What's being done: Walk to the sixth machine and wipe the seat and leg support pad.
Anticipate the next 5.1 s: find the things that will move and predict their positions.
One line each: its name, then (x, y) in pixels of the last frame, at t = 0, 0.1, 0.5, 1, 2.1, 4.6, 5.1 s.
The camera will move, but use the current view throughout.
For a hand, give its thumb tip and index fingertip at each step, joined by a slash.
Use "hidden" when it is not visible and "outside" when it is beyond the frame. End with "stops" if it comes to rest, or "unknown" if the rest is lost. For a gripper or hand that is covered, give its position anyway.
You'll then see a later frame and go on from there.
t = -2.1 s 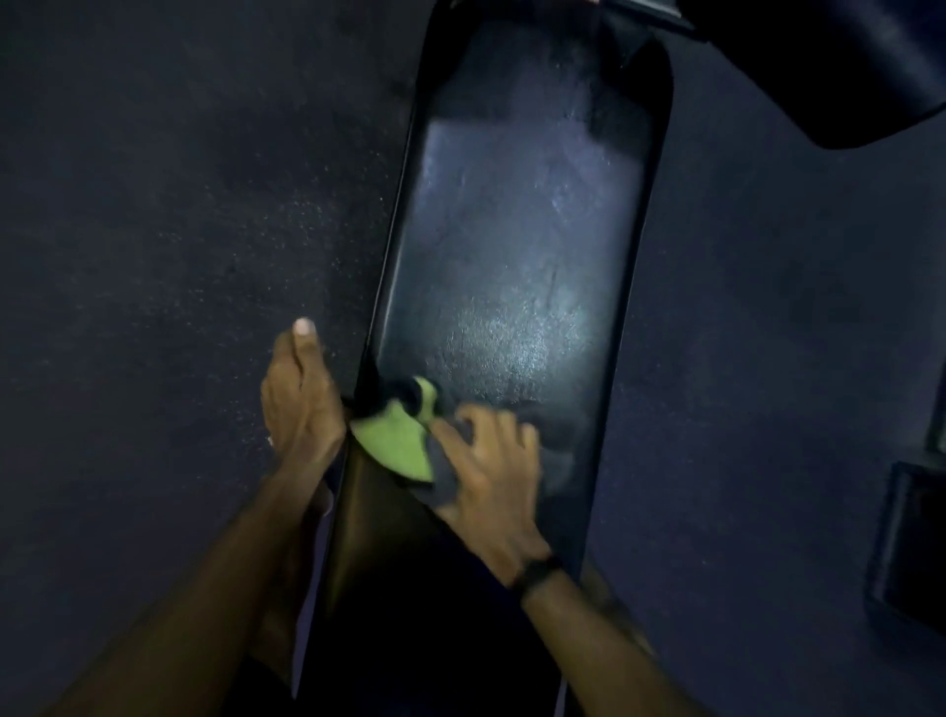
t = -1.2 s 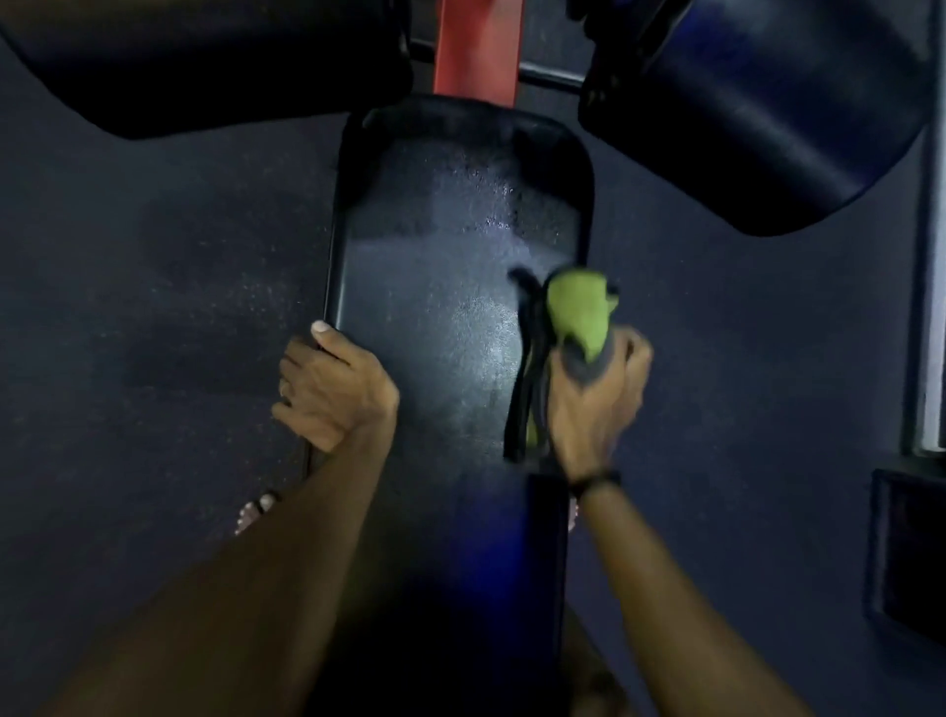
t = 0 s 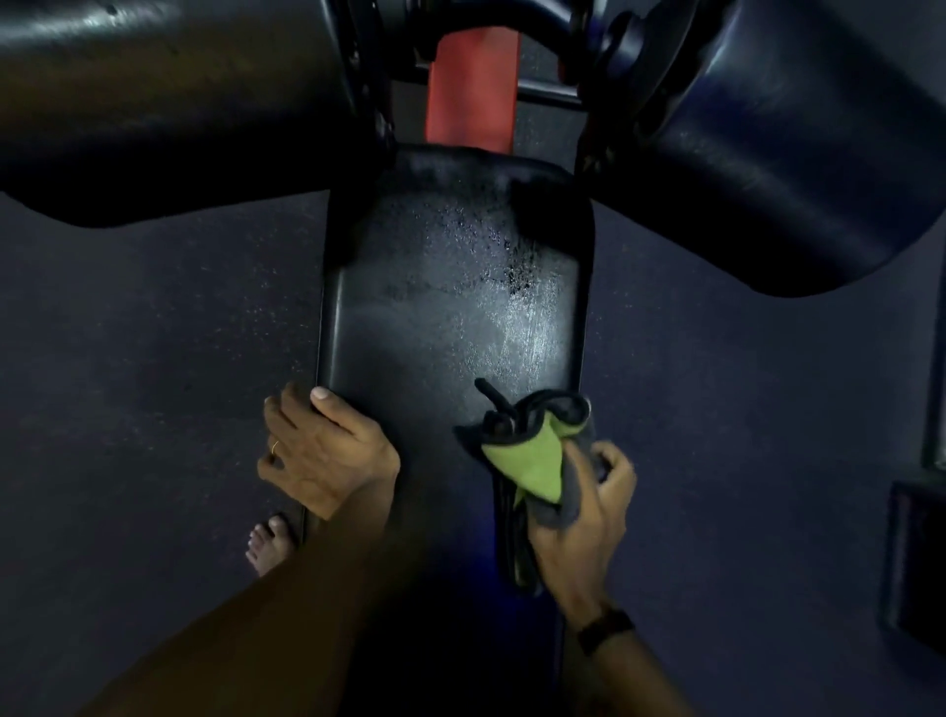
green and grey cleaning cloth: (541, 473) (556, 373) (492, 371) (489, 227) (423, 195) hidden hidden
right hand: (537, 483)/(560, 435) (550, 378)/(581, 337) (483, 432)/(499, 350) (467, 292)/(489, 205) (401, 223)/(426, 163) unknown

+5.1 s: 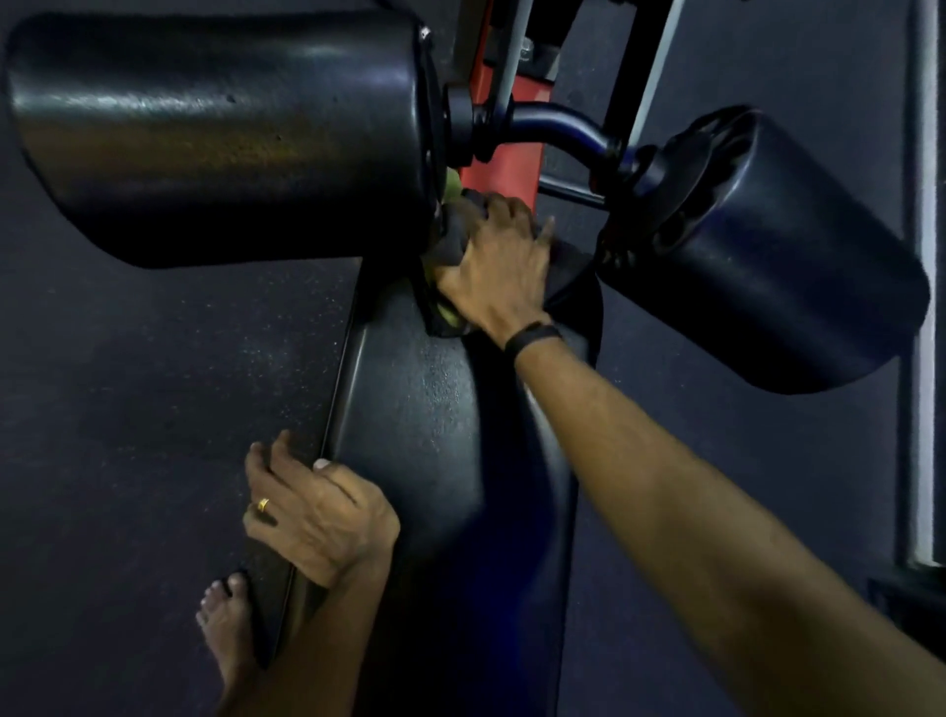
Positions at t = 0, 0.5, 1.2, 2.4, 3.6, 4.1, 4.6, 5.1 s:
green and grey cleaning cloth: hidden (514, 507) (521, 368) (519, 470) (445, 517) (554, 585) outside outside

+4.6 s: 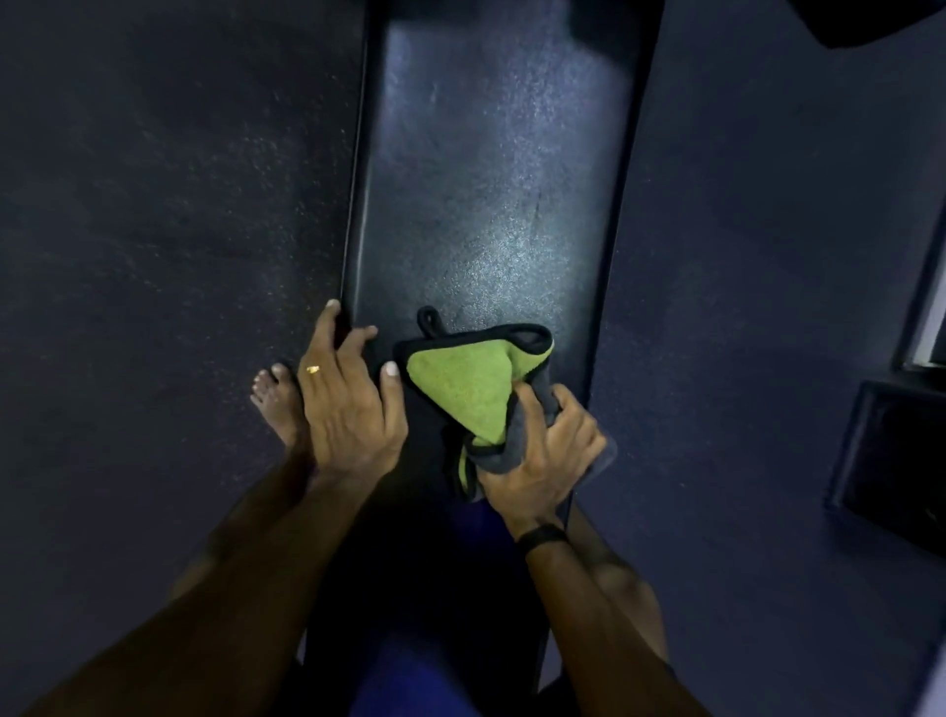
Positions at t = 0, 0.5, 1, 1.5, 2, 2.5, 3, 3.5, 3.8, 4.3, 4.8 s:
green and grey cleaning cloth: (495, 402) (492, 403) (498, 377) (485, 575) (417, 657) (348, 604) (389, 445) (537, 231) (484, 371) outside outside
left hand: (387, 357)/(363, 329) (386, 358)/(361, 330) (384, 359)/(365, 329) (251, 511)/(237, 478) (229, 539)/(221, 506) (224, 533)/(226, 508) (213, 495)/(240, 460) (340, 313)/(319, 266) (321, 214)/(285, 168) outside outside
right hand: (464, 429)/(516, 377) (462, 428)/(511, 379) (481, 402)/(517, 358) (484, 611)/(502, 545) (423, 694)/(418, 629) (350, 659)/(351, 592) (381, 483)/(404, 436) (513, 253)/(555, 230) (472, 384)/(494, 342) outside outside

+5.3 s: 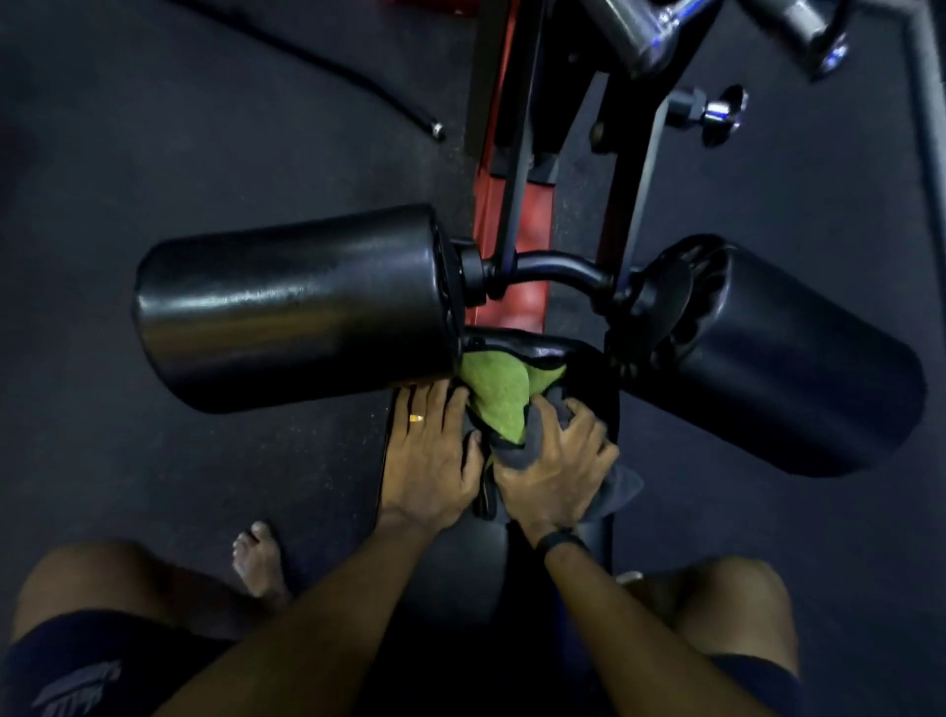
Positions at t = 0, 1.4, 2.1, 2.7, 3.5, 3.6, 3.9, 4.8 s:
green and grey cleaning cloth: (520, 421) (267, 281) (341, 235) (324, 297) (345, 249) (349, 195) (220, 211) (331, 199)
left hand: (471, 433)/(455, 390) (98, 255)/(167, 236) (168, 259)/(155, 242) (118, 323)/(140, 283) (147, 237)/(162, 229) (150, 243)/(156, 231) (137, 275)/(179, 261) (102, 319)/(142, 270)
right hand: (495, 438)/(533, 406) (237, 319)/(272, 259) (308, 234)/(367, 203) (315, 341)/(338, 262) (333, 281)/(359, 216) (328, 202)/(380, 184) (171, 208)/(226, 185) (301, 225)/(356, 194)

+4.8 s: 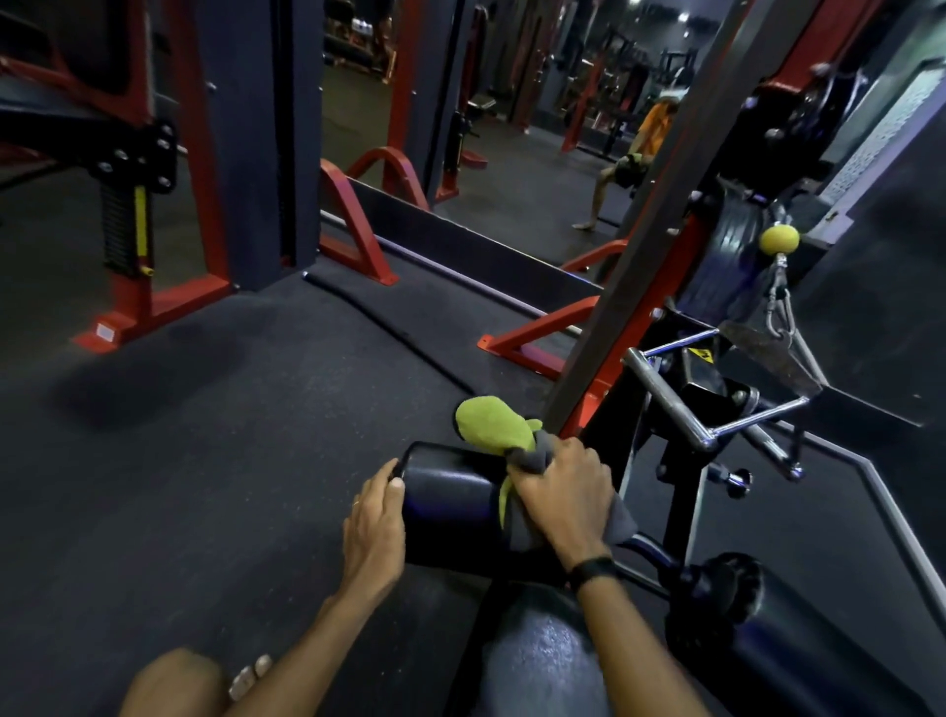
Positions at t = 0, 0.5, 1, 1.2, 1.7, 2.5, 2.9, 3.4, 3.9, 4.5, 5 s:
green and grey cleaning cloth: (529, 455) (467, 441) (525, 490) (523, 438) (424, 501) (414, 451) (533, 470) (417, 456) (535, 454) (443, 511) (480, 453)
left hand: (399, 475)/(396, 458) (387, 445)/(406, 455) (401, 455)/(407, 455) (397, 462)/(403, 453) (406, 499)/(413, 485) (379, 496)/(398, 489) (413, 455)/(406, 448) (390, 526)/(383, 486) (413, 467)/(405, 448) (370, 527)/(371, 498) (416, 455)/(412, 449)
right hand: (515, 463)/(537, 457) (457, 441)/(479, 432) (518, 513)/(536, 467) (519, 433)/(539, 433) (425, 540)/(432, 482) (397, 470)/(416, 442) (530, 486)/(544, 461) (407, 465)/(426, 444) (535, 457)/(551, 454) (450, 547)/(447, 491) (472, 440)/(491, 434)

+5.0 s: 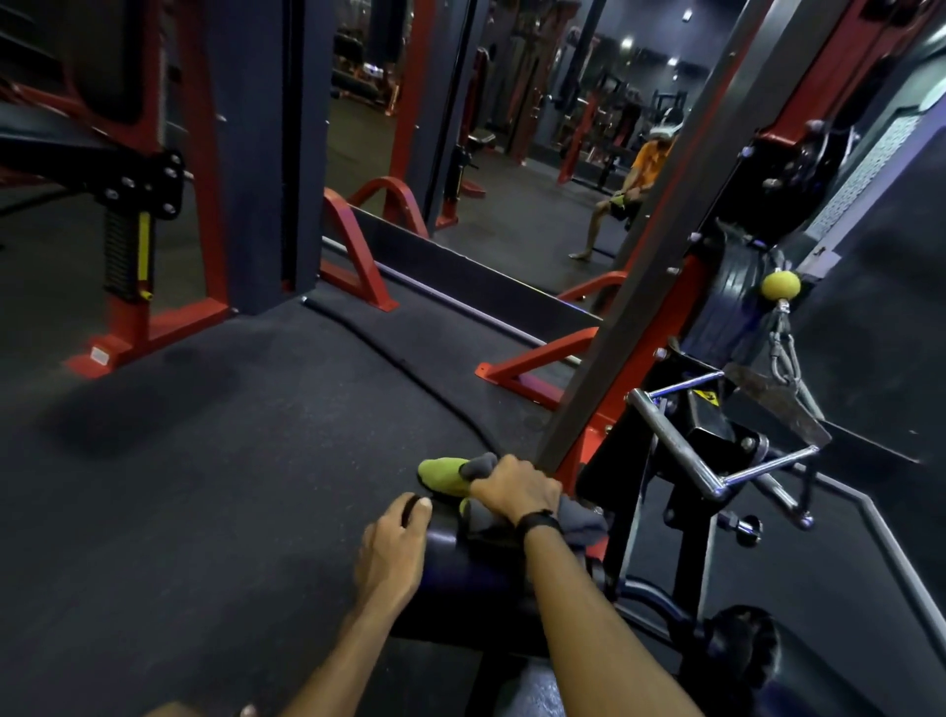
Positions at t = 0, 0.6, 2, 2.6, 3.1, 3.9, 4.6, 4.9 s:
green and grey cleaning cloth: (485, 495) (540, 566) (544, 483) (479, 576) (523, 479) (598, 559) outside (800, 630)
left hand: (419, 498)/(415, 490) (408, 578)/(393, 520) (414, 505)/(406, 478) (371, 547)/(376, 525) (413, 504)/(403, 486) (446, 567)/(460, 544) (789, 640)/(770, 623) (754, 658)/(765, 647)
right hand: (477, 482)/(496, 475) (541, 603)/(558, 541) (550, 484)/(569, 481) (486, 604)/(488, 544) (515, 469)/(536, 462) (602, 596)/(604, 543) outside (805, 636)/(810, 624)

